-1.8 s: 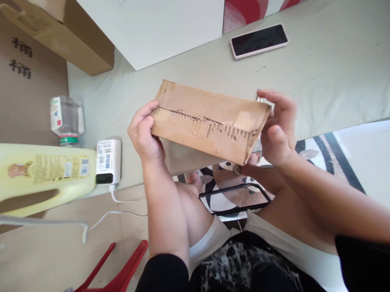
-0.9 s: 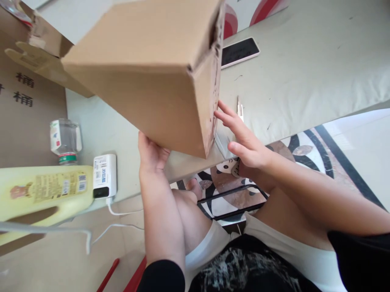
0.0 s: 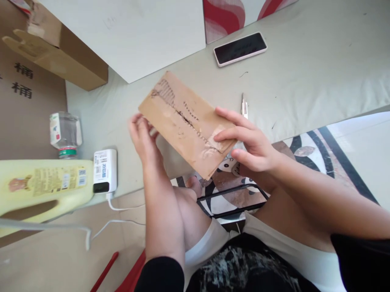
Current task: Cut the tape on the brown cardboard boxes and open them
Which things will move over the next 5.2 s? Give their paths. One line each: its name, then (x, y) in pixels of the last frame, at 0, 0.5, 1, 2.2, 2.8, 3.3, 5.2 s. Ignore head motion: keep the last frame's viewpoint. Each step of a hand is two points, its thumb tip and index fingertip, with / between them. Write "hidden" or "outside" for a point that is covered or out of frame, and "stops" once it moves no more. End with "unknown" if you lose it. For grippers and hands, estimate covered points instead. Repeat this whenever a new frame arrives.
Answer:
brown cardboard box: (186, 124) (182, 135) (182, 135) (186, 137) stops
white utility knife: (244, 109) (244, 109) (244, 109) (244, 109) (254, 101) (282, 198) hidden
left hand: (144, 121)/(145, 119) (145, 125)/(138, 120) (148, 126)/(139, 124) (149, 127)/(140, 123) (148, 124)/(140, 127) (149, 123)/(141, 126) (145, 125)/(140, 122)
right hand: (229, 160)/(214, 143) (221, 162)/(208, 151) (221, 161)/(209, 151) (237, 129)/(239, 110) (259, 131)/(240, 121) (259, 204)/(300, 202) unknown

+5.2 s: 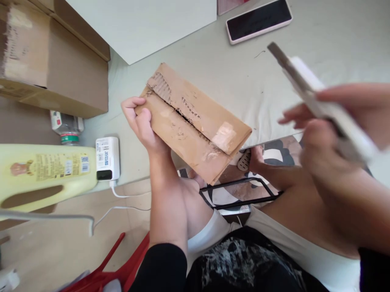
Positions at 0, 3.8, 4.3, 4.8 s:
brown cardboard box: (193, 123) (174, 132) (191, 120) (212, 91)

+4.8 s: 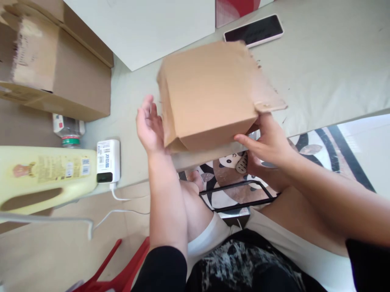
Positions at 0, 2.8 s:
brown cardboard box: (212, 96) (222, 132)
right hand: (232, 136)/(236, 116) (267, 107)/(256, 106)

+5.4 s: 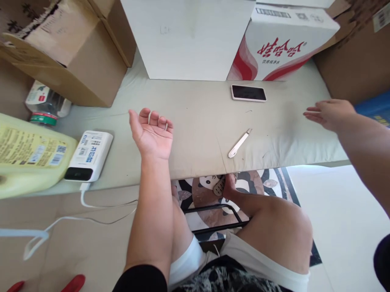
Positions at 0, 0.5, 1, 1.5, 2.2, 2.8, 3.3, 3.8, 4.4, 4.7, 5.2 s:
brown cardboard box: (73, 58) (73, 58) (80, 66) (126, 97) (191, 142) (192, 139) (191, 144) (192, 144) (192, 144) (192, 144) (176, 141)
left hand: (126, 106)/(148, 112) (122, 125)/(100, 116) (95, 129)/(95, 126) (96, 127)/(109, 113) (154, 121)/(169, 104) (152, 123)/(146, 117) (173, 119)/(171, 111) (168, 121)/(175, 112) (166, 123)/(174, 112) (167, 122)/(175, 113) (149, 122)/(154, 108)
right hand: (309, 107)/(312, 103) (171, 98)/(167, 91) (74, 86)/(64, 86) unknown

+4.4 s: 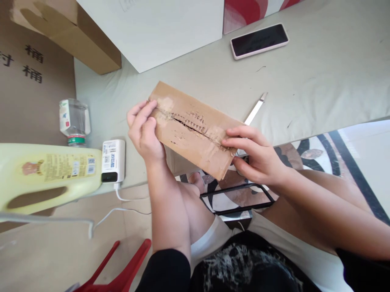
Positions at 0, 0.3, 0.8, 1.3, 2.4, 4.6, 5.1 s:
brown cardboard box: (194, 131) (193, 131) (181, 130) (194, 82) (202, 139) (201, 119) (208, 118)
left hand: (151, 119)/(155, 104) (151, 118)/(155, 104) (134, 122)/(135, 105) (147, 110)/(162, 113) (158, 114)/(145, 99) (148, 115)/(142, 109) (148, 108)/(153, 106)
right hand: (235, 157)/(220, 146) (235, 157)/(221, 147) (238, 143)/(241, 110) (235, 161)/(244, 112) (239, 166)/(226, 152) unknown

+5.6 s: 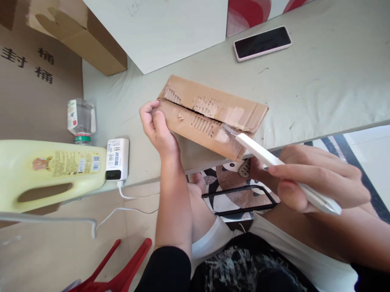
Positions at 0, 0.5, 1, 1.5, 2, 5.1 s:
brown cardboard box: (210, 116) (211, 116) (211, 115) (210, 114) (209, 115) (222, 106)
white utility knife: hidden (282, 157) (301, 141) (290, 147) (290, 146) (260, 73)
left hand: (153, 107)/(158, 106) (157, 111)/(158, 105) (157, 109)/(159, 106) (158, 112)/(160, 106) (158, 111)/(158, 106) (167, 109)/(166, 97)

